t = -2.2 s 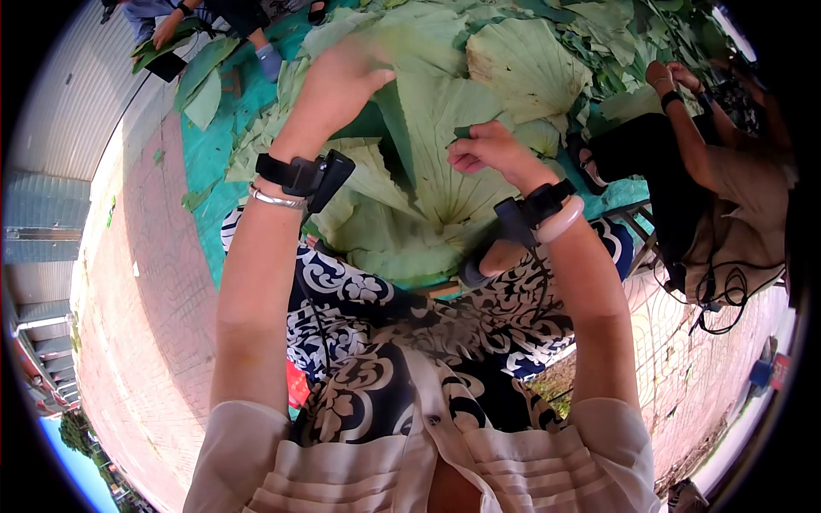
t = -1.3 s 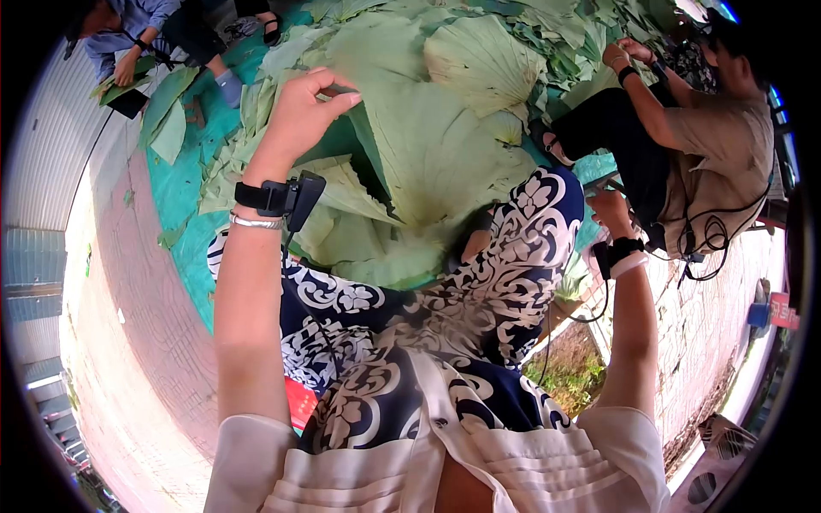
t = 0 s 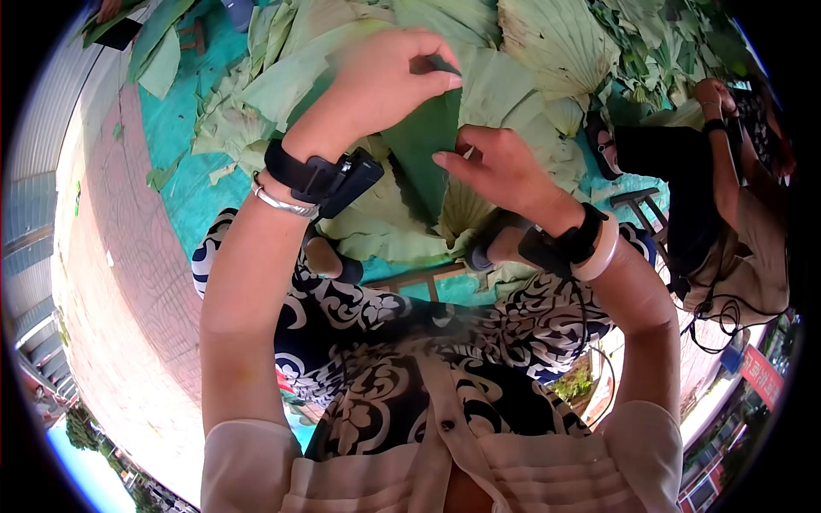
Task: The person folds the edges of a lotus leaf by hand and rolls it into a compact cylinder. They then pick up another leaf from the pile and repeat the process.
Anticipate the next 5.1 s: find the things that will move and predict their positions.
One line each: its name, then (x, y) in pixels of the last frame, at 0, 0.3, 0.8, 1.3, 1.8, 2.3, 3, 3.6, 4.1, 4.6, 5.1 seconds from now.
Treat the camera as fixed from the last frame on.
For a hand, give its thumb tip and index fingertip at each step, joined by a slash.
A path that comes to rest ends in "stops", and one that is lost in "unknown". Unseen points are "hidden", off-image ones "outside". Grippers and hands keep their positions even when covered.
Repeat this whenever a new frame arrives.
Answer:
large green lotus leaf: (430, 139) (430, 126) (432, 129) (429, 148) (475, 190) (523, 193) (544, 214) (541, 218) (537, 216) (527, 215) (522, 214)
left hand: (450, 79)/(446, 66) (365, 54)/(360, 46) (365, 130)/(347, 133) (322, 117)/(311, 112) (420, 93)/(406, 76) (501, 92)/(495, 62) (567, 151)/(559, 126) (566, 173)/(561, 151) (562, 167)/(562, 149) (547, 170)/(541, 143) (538, 162)/(530, 142)
right hand: (442, 158)/(465, 164) (459, 144)/(473, 150) (478, 150)/(494, 159) (472, 143)/(485, 153) (488, 134)/(489, 145) (543, 147)/(528, 132) (574, 159)/(558, 152) (559, 169)/(548, 164) (561, 152)/(545, 154) (543, 168)/(533, 163) (547, 157)/(535, 156)

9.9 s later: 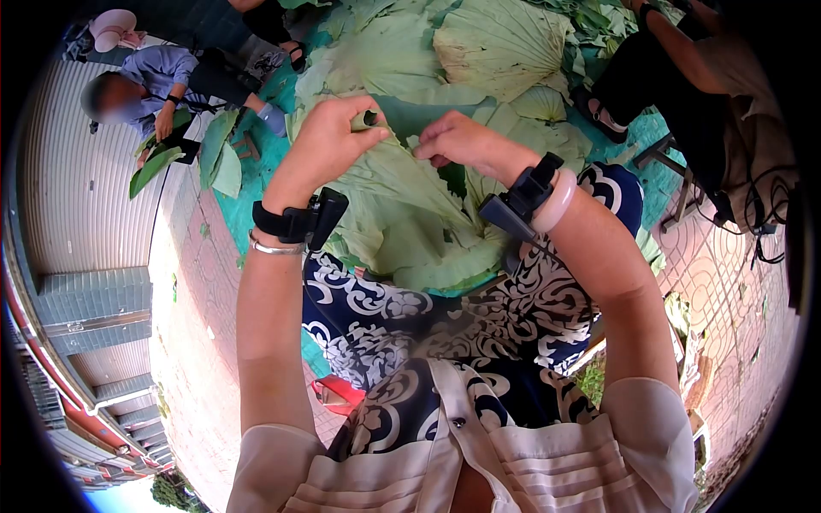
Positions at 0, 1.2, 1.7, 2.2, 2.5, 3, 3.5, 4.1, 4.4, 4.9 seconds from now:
right hand: (414, 153)/(417, 156) (416, 151)/(419, 154) (419, 160)/(424, 162) (419, 157)/(427, 160) (419, 158)/(426, 162) (422, 166)/(425, 168) (423, 162)/(428, 166) (423, 169)/(427, 170) stops

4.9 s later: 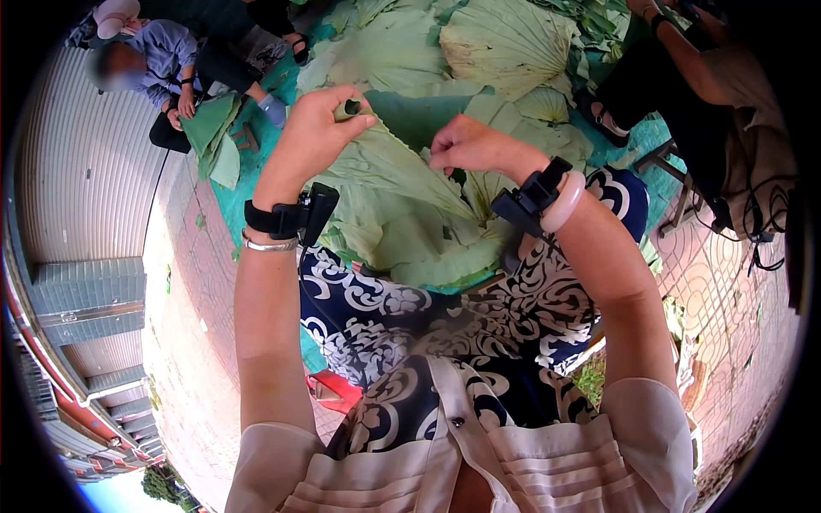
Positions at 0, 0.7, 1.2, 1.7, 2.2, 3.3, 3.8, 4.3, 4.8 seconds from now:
left hand: (371, 120)/(359, 112) (371, 117)/(360, 110) (369, 117)/(357, 109) (367, 117)/(356, 109) (360, 114)/(349, 104) (359, 112)/(346, 106) (352, 108)/(342, 101) (350, 108)/(341, 102) (343, 103)/(333, 97)
right hand: (433, 164)/(438, 167) (435, 160)/(440, 163) (440, 164)/(443, 166) (441, 157)/(444, 159) (440, 159)/(445, 161) stops

